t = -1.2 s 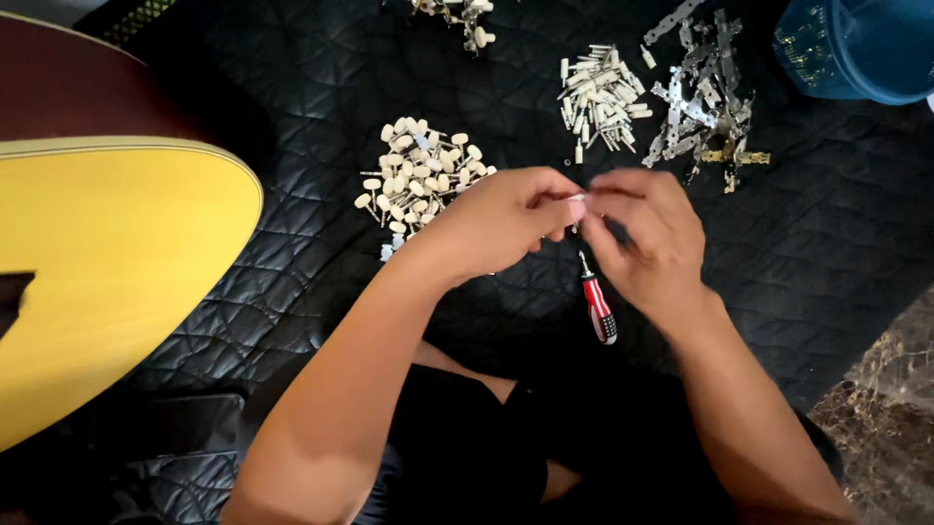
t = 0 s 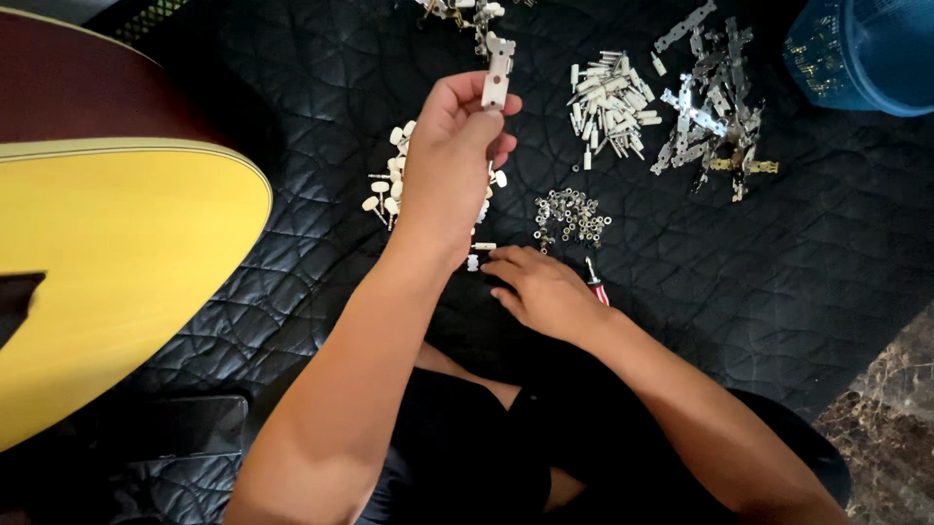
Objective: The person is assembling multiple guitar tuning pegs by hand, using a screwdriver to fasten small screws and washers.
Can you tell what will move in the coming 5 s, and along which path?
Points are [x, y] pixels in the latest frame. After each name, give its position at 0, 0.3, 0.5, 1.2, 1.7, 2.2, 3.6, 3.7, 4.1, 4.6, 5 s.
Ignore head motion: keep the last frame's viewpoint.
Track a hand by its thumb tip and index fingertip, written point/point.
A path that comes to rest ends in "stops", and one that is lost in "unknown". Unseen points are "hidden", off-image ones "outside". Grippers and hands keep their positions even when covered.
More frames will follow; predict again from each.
silver metal tuner mounting plate: [495, 96] [490, 93] [478, 82] [479, 118] [513, 260] [583, 471] outside outside outside [809, 398] [673, 243]
tuning peg with cream button: hidden hidden hidden hidden [649, 359] [694, 446] outside outside outside outside [796, 324]
left hand: [494, 119]/[504, 88] [499, 105]/[501, 89] [480, 87]/[493, 82] [476, 84]/[512, 74] [521, 249]/[526, 224] [547, 481]/[529, 470] outside outside outside [812, 418]/[824, 411] [676, 251]/[677, 262]
right hand: [497, 293]/[483, 268] [497, 294]/[485, 269] [497, 289]/[486, 265] [475, 244]/[482, 239] [656, 368]/[655, 346] [698, 454]/[702, 431] outside outside outside outside [800, 347]/[822, 314]

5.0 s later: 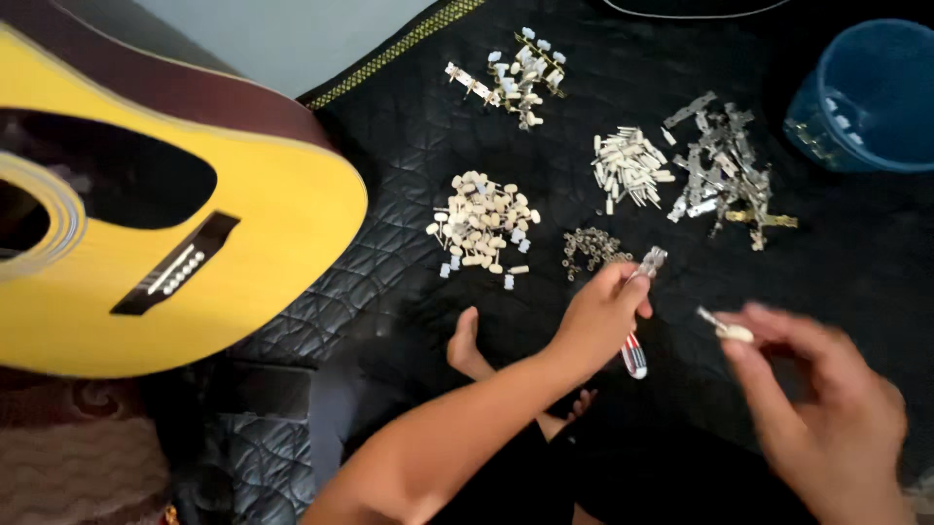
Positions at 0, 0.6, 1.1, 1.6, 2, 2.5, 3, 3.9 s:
silver metal tuner mounting plate: [644, 273] [633, 253] [640, 269] [651, 269] [655, 267] [664, 270] [668, 286] [566, 213]
tuning peg with cream button: [727, 328] [661, 279] [653, 283] [670, 280] [670, 284] [668, 294] [669, 311] [587, 191]
left hand: [643, 278]/[652, 291] [628, 259]/[637, 268] [631, 275]/[643, 273] [635, 277]/[653, 272] [641, 276]/[658, 271] [644, 277]/[660, 275] [647, 286]/[662, 279] [562, 204]/[578, 199]
right hand: [732, 348]/[747, 318] [667, 293]/[671, 278] [655, 293]/[662, 274] [672, 289]/[678, 273] [674, 290]/[674, 274] [678, 291]/[671, 281] [670, 302]/[668, 301] [627, 331]/[631, 314]

